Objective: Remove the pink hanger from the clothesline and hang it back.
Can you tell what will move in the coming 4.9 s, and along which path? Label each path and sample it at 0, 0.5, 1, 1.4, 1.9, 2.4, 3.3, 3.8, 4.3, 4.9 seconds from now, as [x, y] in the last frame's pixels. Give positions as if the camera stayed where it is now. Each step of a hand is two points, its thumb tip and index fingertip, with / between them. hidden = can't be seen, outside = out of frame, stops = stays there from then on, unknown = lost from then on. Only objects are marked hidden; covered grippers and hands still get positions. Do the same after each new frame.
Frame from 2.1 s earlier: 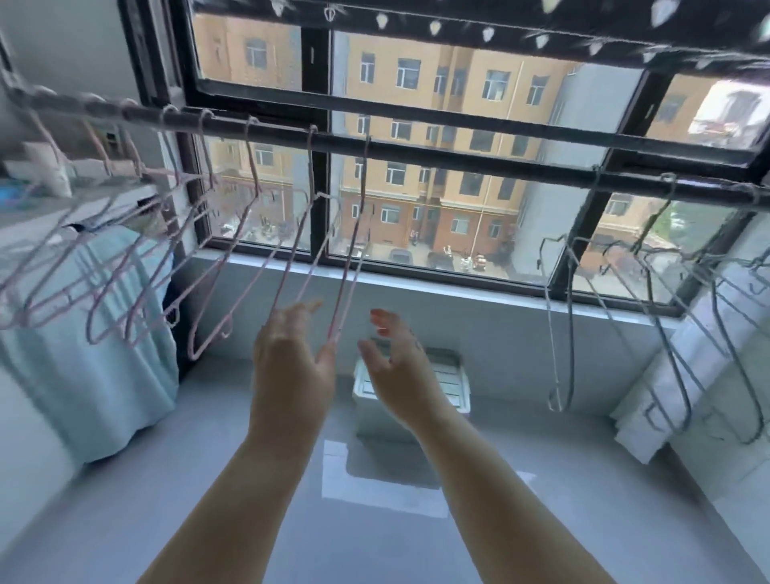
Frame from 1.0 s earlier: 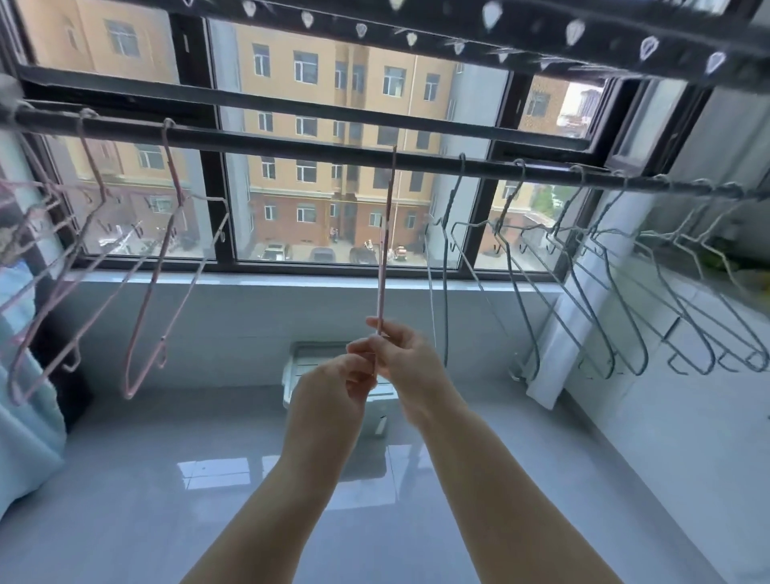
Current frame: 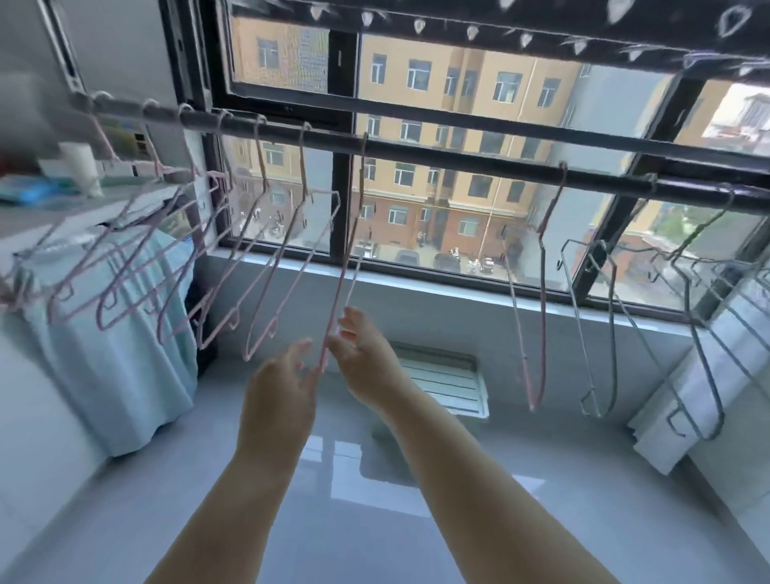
pink hanger: [346, 259] [393, 241] [437, 261] [444, 273] [444, 273] [444, 273] [444, 273] [444, 273] [447, 267] [484, 267]
pink hanger: [289, 247] [289, 247] [289, 247] [289, 247] [287, 247] [328, 234] [380, 250] [386, 254] [384, 268] [392, 267]
left hand: [319, 362]/[310, 339] [359, 354]/[372, 351] [410, 375]/[418, 378] [376, 380]/[366, 348] [253, 347]/[259, 333] [283, 340]/[299, 349] [345, 358]/[354, 360] [351, 363]/[361, 368] [372, 382]/[376, 367] [389, 383]/[391, 366]
right hand: [325, 334]/[338, 309] [352, 329]/[345, 309] [403, 344]/[397, 323] [414, 349]/[453, 317] [271, 324]/[282, 299] [297, 302]/[296, 281] [350, 311]/[356, 296] [357, 315]/[355, 301] [448, 325]/[452, 311] [476, 317]/[479, 309]

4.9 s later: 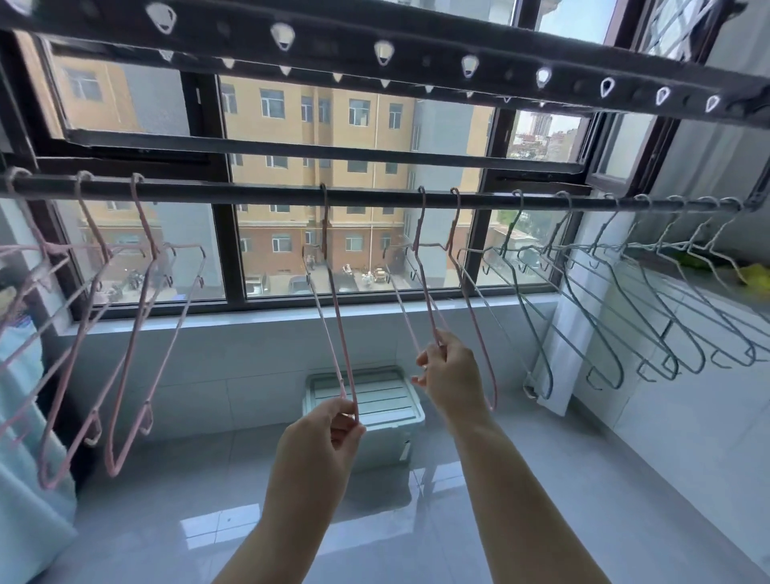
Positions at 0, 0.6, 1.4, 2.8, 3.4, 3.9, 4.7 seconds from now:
pink hanger: [416, 289] [433, 302] stops
pink hanger: [333, 307] [340, 305] [364, 307] stops
pink hanger: [150, 325] [150, 325] [150, 325] [279, 300] [305, 300] [268, 311] [268, 311]
pink hanger: [90, 331] [90, 331] [90, 331] [90, 331] [90, 331] [72, 317] [215, 304]
left hand: [367, 424]/[364, 407] [368, 407]/[359, 371] [397, 407]/[366, 357] [270, 420]/[278, 408] [245, 434]/[249, 391] [39, 451]/[53, 433] [192, 430]/[202, 419]
right hand: [426, 337]/[424, 328] [483, 336]/[480, 313] [462, 312]/[475, 280] [268, 373]/[248, 360] [309, 384]/[313, 356] [55, 414]/[74, 386] [193, 390]/[178, 372]

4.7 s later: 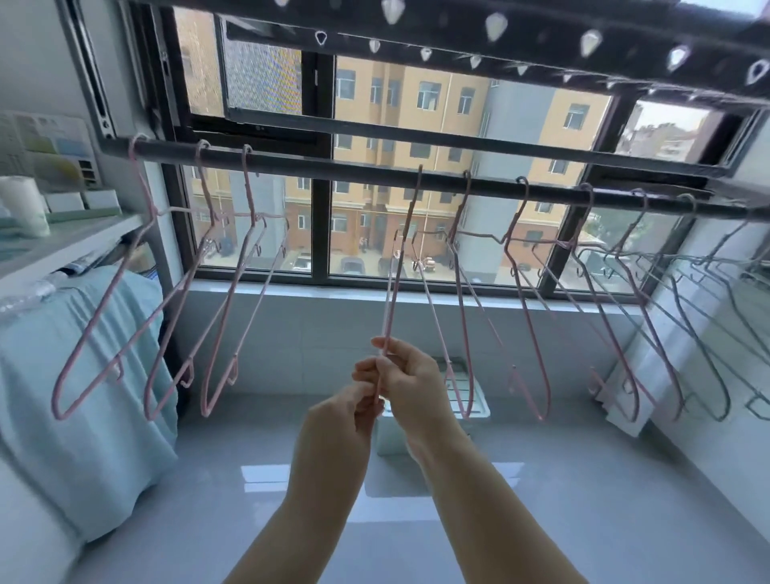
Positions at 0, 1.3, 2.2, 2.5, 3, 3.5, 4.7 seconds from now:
pink hanger: [243, 283] [228, 263] [319, 277] [323, 273] [297, 288] stops
pink hanger: [195, 283] [195, 283] [195, 283] [195, 283] [195, 283] [225, 264] [208, 266]
left hand: [384, 395]/[388, 387] [217, 389]/[222, 371] [327, 393]/[338, 377] [337, 392]/[348, 377] [176, 371]/[154, 335] [196, 380]/[207, 353] [171, 404]/[180, 391]
right hand: [379, 359]/[367, 342] [206, 371]/[209, 353] [321, 369]/[317, 354] [333, 366]/[328, 349] [198, 352]/[211, 311] [197, 353]/[192, 322] [173, 352]/[187, 317]

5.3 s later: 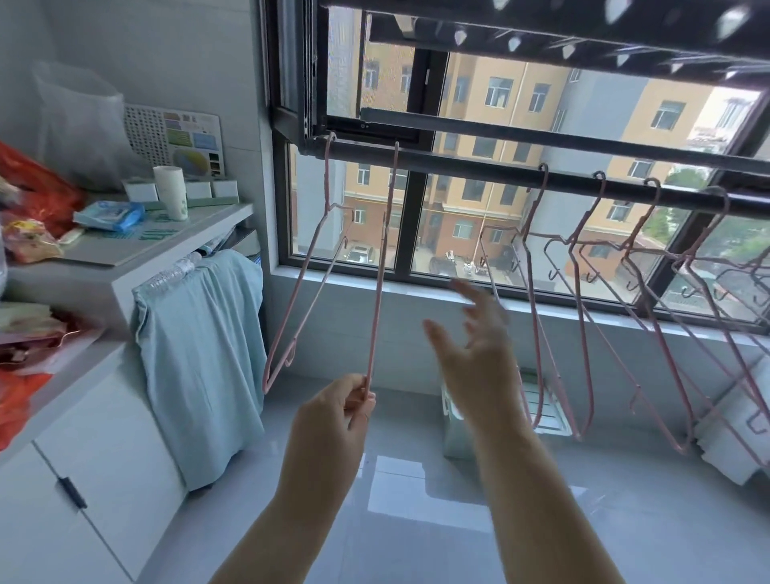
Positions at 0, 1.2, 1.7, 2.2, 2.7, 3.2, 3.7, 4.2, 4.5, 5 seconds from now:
pink hanger: [635, 315] [635, 315] [635, 315] [635, 315] [635, 315] [635, 315] [635, 315] [639, 293] [627, 297] [612, 302]
pink hanger: [565, 307] [565, 307] [565, 307] [565, 307] [596, 286] [542, 281] [537, 293] stops
pink hanger: [520, 289] [470, 267] [456, 262] [471, 283] stops
left hand: [374, 395]/[374, 385] [374, 382]/[376, 352] [393, 376]/[398, 351] [566, 368]/[563, 333] [582, 335]/[582, 317] [547, 330]/[544, 313] [566, 313]/[545, 271] [650, 348]/[635, 326] [638, 348]/[630, 328] [638, 346]/[613, 322]
right hand: [424, 319]/[447, 279] [481, 319]/[472, 308] [454, 329]/[456, 310] [593, 386]/[596, 359] [555, 393]/[550, 366] [534, 397]/[530, 362] [659, 382]/[677, 352] [645, 404]/[634, 370] [634, 408]/[633, 367] [643, 413]/[649, 376]

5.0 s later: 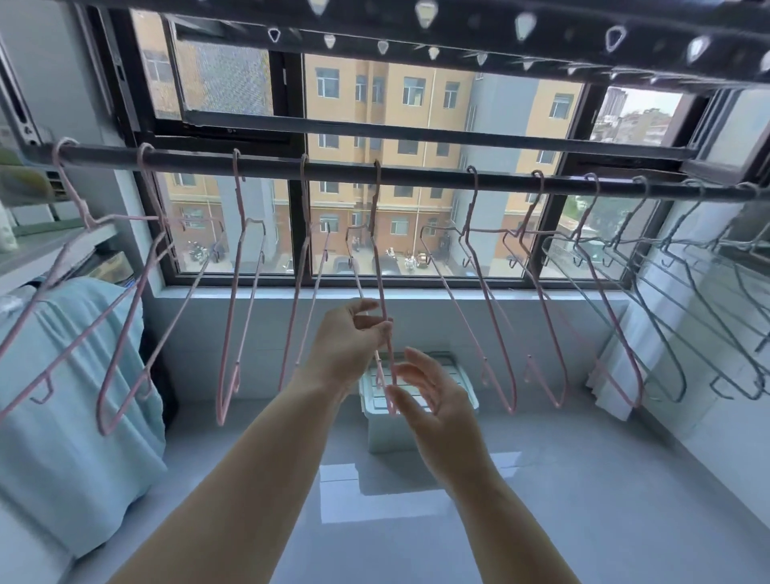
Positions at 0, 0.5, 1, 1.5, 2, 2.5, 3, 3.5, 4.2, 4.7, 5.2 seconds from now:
pink hanger: [532, 289] [532, 289] [532, 289] [532, 289] [532, 289] [532, 289] [523, 278] [480, 274] [506, 289] stops
pink hanger: [475, 291] [452, 278] [481, 277] [474, 278] [441, 280] stops
left hand: [392, 322]/[381, 301] [499, 328]/[476, 299] [469, 320]/[448, 303] [484, 330]/[488, 323] [458, 325]/[459, 316] [496, 305]/[474, 259] [542, 331]/[522, 303] [526, 311]/[534, 324] [549, 310]/[508, 276] [619, 332]/[599, 316] [605, 337]/[591, 317]
right hand: [384, 386]/[394, 349] [481, 381]/[487, 354] [452, 380]/[469, 342] [462, 388]/[456, 388] [439, 383]/[430, 381] [564, 352]/[572, 327] [549, 350]/[537, 327] [532, 348]/[522, 312] [603, 342]/[611, 316] [618, 364]/[603, 338] [611, 376]/[618, 334]

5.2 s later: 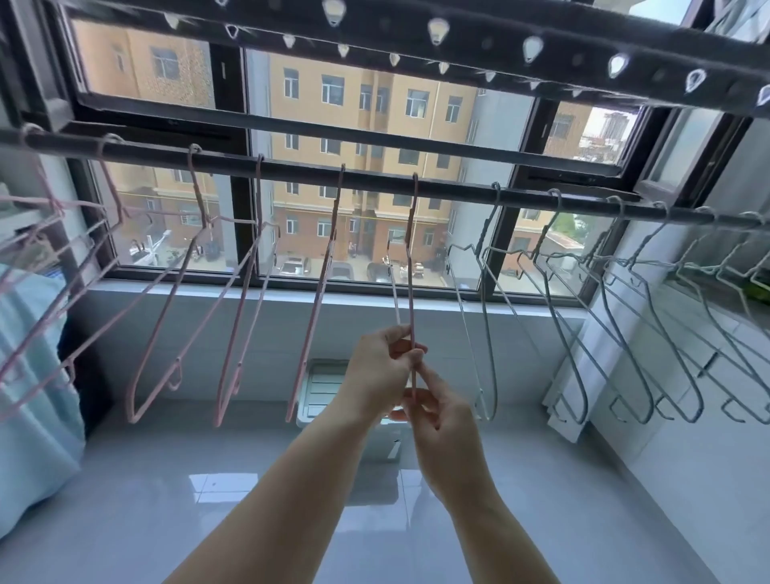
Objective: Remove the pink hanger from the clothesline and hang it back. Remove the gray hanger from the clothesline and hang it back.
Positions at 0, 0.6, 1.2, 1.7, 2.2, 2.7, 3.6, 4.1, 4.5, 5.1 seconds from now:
gray hanger: [476, 301] [476, 301] [476, 301] [485, 280] [461, 285] [455, 289] [465, 296] stops
gray hanger: [541, 307] [541, 307] [541, 307] [541, 307] [541, 307] [541, 307] [545, 296] [518, 291] [508, 291] [524, 280]
left hand: [418, 350]/[416, 328] [402, 354]/[399, 327] [436, 342]/[418, 293] [486, 356]/[479, 346] [481, 362]/[472, 349] [475, 366]/[472, 352] [566, 370]/[547, 351] [548, 375]/[534, 353] [535, 383]/[531, 358] [603, 355]/[581, 318]
right hand: [408, 394]/[404, 346] [392, 400]/[392, 351] [472, 388]/[494, 356] [462, 393]/[471, 358] [455, 404]/[463, 362] [456, 409]/[464, 365] [573, 402]/[552, 375] [547, 402]/[539, 369] [530, 412]/[527, 378] [625, 400]/[643, 367]

